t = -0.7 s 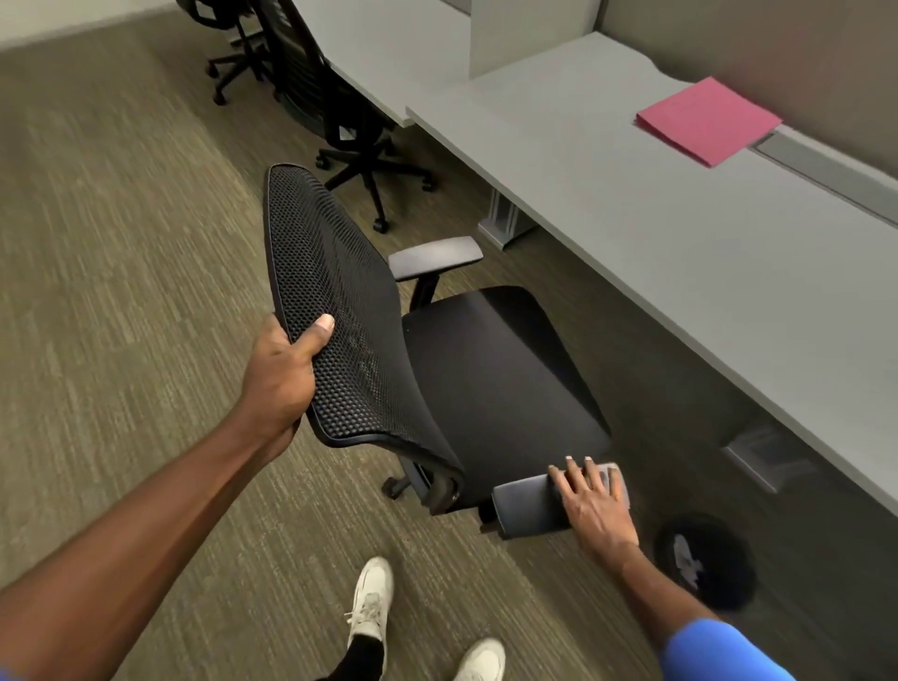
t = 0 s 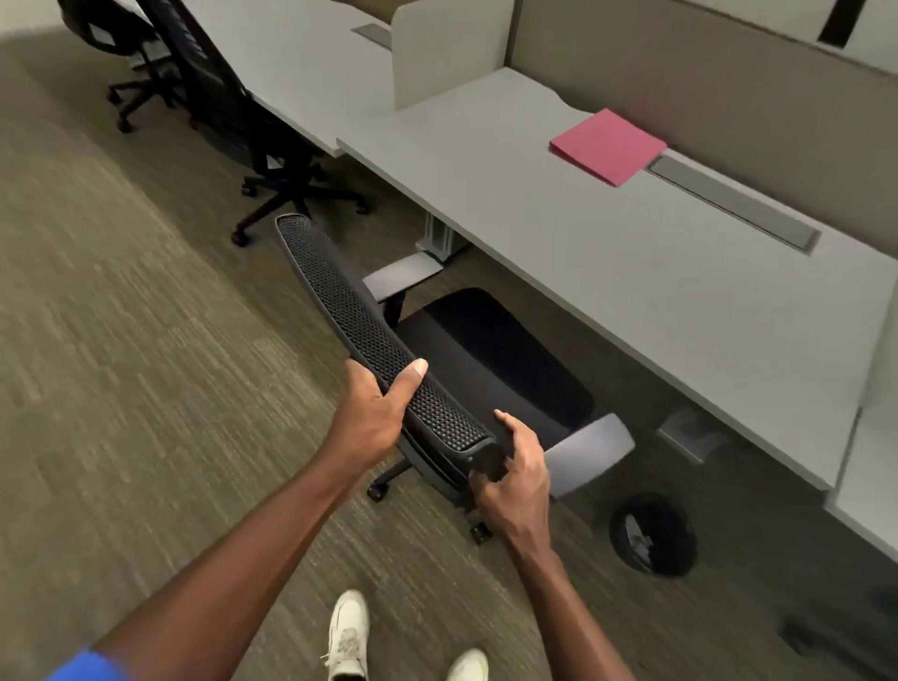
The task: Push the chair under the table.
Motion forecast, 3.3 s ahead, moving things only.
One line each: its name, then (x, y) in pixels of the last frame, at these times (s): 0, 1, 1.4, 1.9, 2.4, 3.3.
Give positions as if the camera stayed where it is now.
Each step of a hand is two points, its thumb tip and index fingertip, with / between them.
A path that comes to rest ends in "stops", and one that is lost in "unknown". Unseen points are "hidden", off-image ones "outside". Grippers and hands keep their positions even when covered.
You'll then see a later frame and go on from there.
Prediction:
black mesh-back office chair: (442, 386) (463, 345) (504, 317) (550, 293) (555, 285) (552, 282)
left hand: (425, 357)/(391, 372) (414, 260)/(362, 210) (453, 236)/(438, 218) (510, 222)/(486, 210) (525, 217)/(501, 198) (527, 215)/(503, 196)
right hand: (477, 469)/(499, 415) (551, 408)/(554, 393) (593, 384)/(600, 354) (641, 343)/(647, 328) (643, 332)/(656, 315) (645, 329)/(655, 311)

